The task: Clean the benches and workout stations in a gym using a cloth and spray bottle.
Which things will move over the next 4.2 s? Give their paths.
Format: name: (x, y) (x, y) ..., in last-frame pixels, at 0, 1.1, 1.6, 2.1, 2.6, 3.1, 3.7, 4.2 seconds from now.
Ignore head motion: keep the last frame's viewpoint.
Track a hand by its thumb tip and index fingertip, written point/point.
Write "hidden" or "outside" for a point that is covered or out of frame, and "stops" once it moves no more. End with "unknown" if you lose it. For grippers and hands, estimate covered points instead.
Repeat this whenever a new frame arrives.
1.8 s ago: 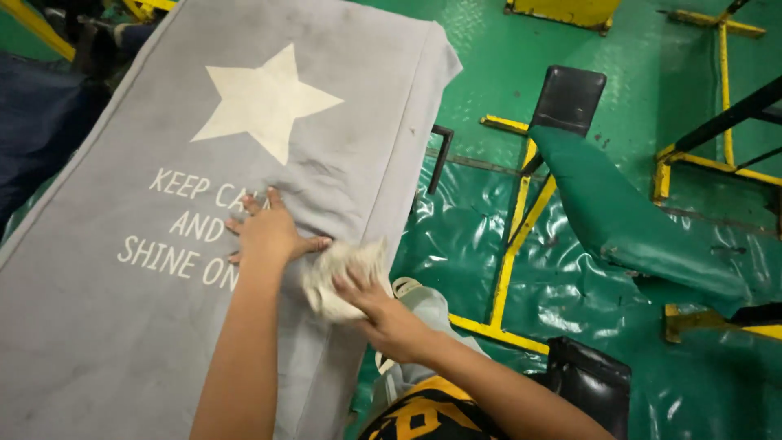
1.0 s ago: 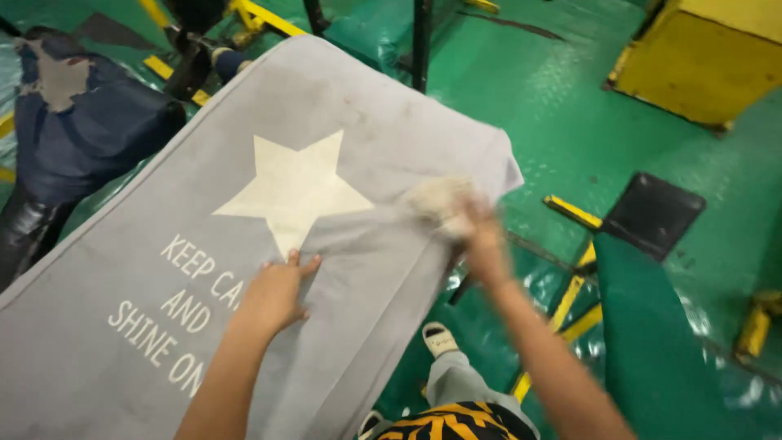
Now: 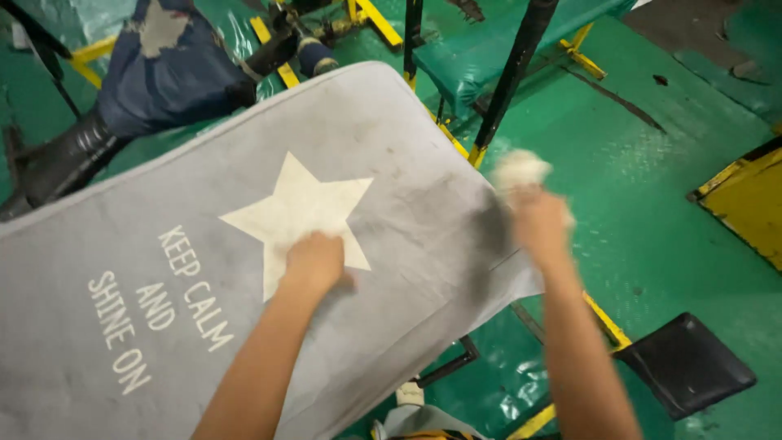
cream knitted cleaning cloth: (525, 183) (373, 104) (322, 128) (414, 72) (492, 143) (508, 186) (292, 307) (274, 340)
left hand: (356, 309)/(343, 231) (373, 211)/(322, 159) (379, 209)/(321, 158) (377, 209)/(322, 158) (374, 213)/(322, 156) (341, 208)/(332, 173) (278, 377)/(251, 305) (269, 376)/(255, 312)
right hand: (515, 202)/(516, 191) (361, 122)/(367, 89) (328, 154)/(314, 122) (417, 68)/(418, 80) (477, 141)/(477, 135) (496, 207)/(503, 203) (300, 348)/(298, 300) (281, 381)/(280, 335)

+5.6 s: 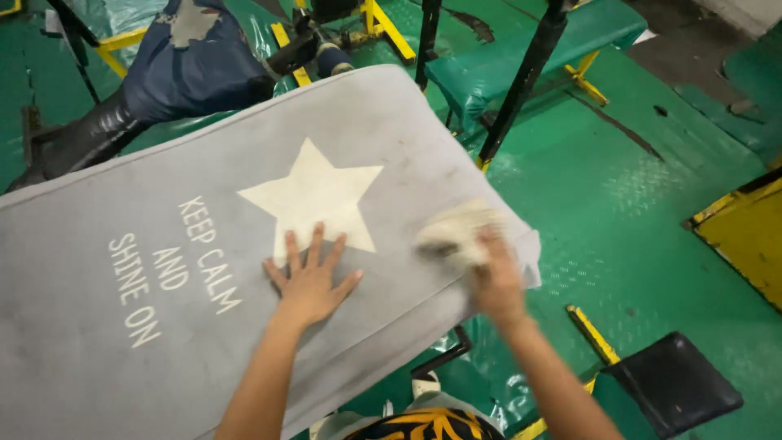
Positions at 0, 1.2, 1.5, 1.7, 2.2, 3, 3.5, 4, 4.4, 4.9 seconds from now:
cream knitted cleaning cloth: (462, 235) (582, 220) (446, 233) (355, 276) (206, 285) outside outside (66, 384) (354, 209) (342, 226)
left hand: (360, 278)/(341, 237) (475, 283)/(464, 229) (368, 297)/(356, 265) (219, 378)/(168, 361) outside outside outside outside outside (138, 364)/(96, 333)
right hand: (476, 263)/(482, 237) (583, 231)/(579, 231) (431, 262)/(432, 238) (341, 311)/(327, 279) (194, 283)/(208, 280) outside outside (108, 407)/(60, 399) (349, 250)/(354, 232) (346, 236)/(342, 218)

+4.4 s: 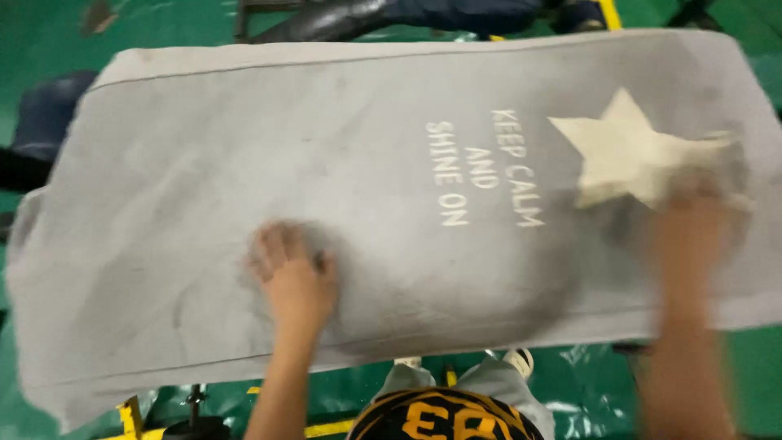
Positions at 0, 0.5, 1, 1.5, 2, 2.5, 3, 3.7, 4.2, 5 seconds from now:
cream knitted cleaning cloth: (699, 171) (631, 183) (731, 136) outside (534, 84) (666, 36) (573, 49) (545, 38) (636, 103) (737, 189)
left hand: (327, 249)/(300, 217) (451, 231)/(429, 191) (584, 170)/(574, 138) (607, 160)/(590, 127) (506, 99)/(495, 55) (516, 76)/(491, 43) (511, 77)/(475, 45) (512, 77)/(477, 47) (516, 95)/(503, 53) (654, 173)/(650, 137)
right hand: (659, 209)/(678, 194) (634, 195)/(633, 175) (713, 152)/(716, 121) outside (528, 108)/(527, 69) (653, 34)/(663, 34) (572, 44)/(568, 40) (551, 49)/(548, 33) (622, 136)/(622, 122) (717, 218)/(740, 179)

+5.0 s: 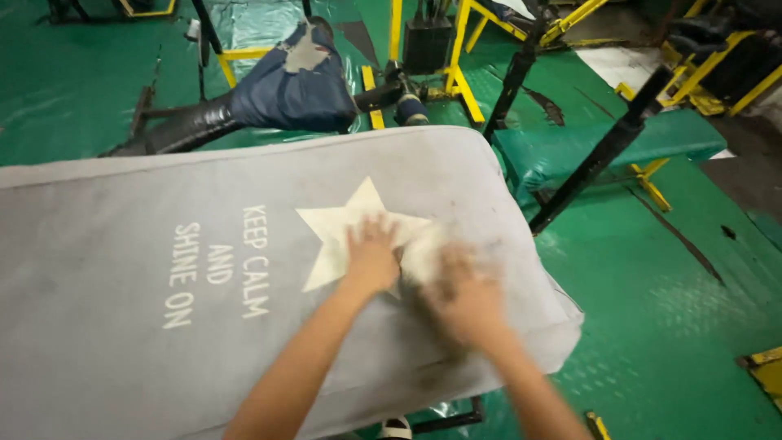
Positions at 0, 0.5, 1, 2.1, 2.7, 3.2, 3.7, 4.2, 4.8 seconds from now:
cream knitted cleaning cloth: (440, 263) (583, 300) (559, 309) outside outside outside (725, 299) (700, 205) (667, 173)
left hand: (399, 252)/(391, 221) (425, 269)/(409, 230) (419, 273)/(407, 234) (524, 399)/(548, 377) outside outside (731, 274)/(722, 275) (694, 180)/(686, 185) (622, 170)/(615, 177)
right hand: (428, 291)/(444, 253) (595, 291)/(588, 306) (556, 324)/(571, 313) outside outside outside outside/(764, 291) (763, 197)/(754, 196) (681, 166)/(676, 165)

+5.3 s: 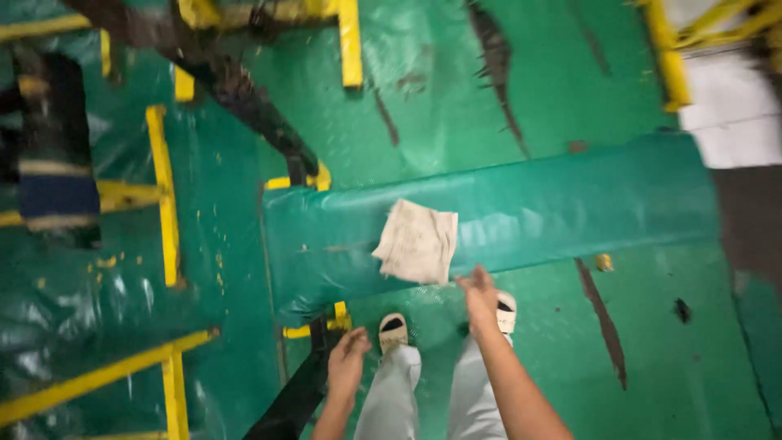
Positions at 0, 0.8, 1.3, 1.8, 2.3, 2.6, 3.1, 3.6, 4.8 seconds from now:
cream knitted cleaning cloth: (417, 243) (510, 189) (300, 201) (334, 188) (414, 183) (423, 188) (542, 195) (594, 162) (675, 172)
left hand: (362, 339)/(363, 331) (333, 228)/(312, 219) (336, 229)/(304, 238) (331, 230)/(309, 233) (330, 227)/(317, 221) (332, 230)/(318, 218) (496, 169)/(490, 154) (511, 162)/(501, 146) (506, 162)/(497, 146)
right hand: (457, 279)/(476, 266) (477, 178)/(497, 168) (272, 221)/(263, 197) (310, 207)/(304, 182) (374, 195)/(379, 176) (405, 199)/(400, 177) (524, 202)/(530, 179) (586, 159)/(596, 138) (675, 146)/(684, 156)

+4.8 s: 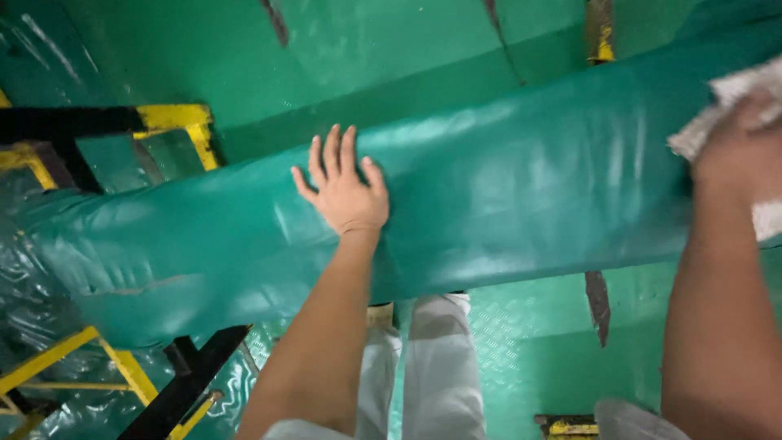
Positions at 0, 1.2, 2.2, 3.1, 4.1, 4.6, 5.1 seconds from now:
cream knitted cleaning cloth: (739, 141) (240, 280) (233, 284) (156, 323) (60, 314) (34, 273) (122, 288)
left hand: (366, 160)/(348, 127) (180, 242)/(141, 227) (192, 248)/(162, 223) (176, 312)/(123, 324) (69, 253)/(21, 267) (15, 231)/outside (153, 236)/(113, 241)
right hand: (756, 91)/(775, 106) (207, 307)/(196, 267) (215, 335)/(197, 296) (195, 286)/(180, 254) (153, 265)/(140, 240) (162, 266)/(145, 242) (223, 249)/(203, 230)

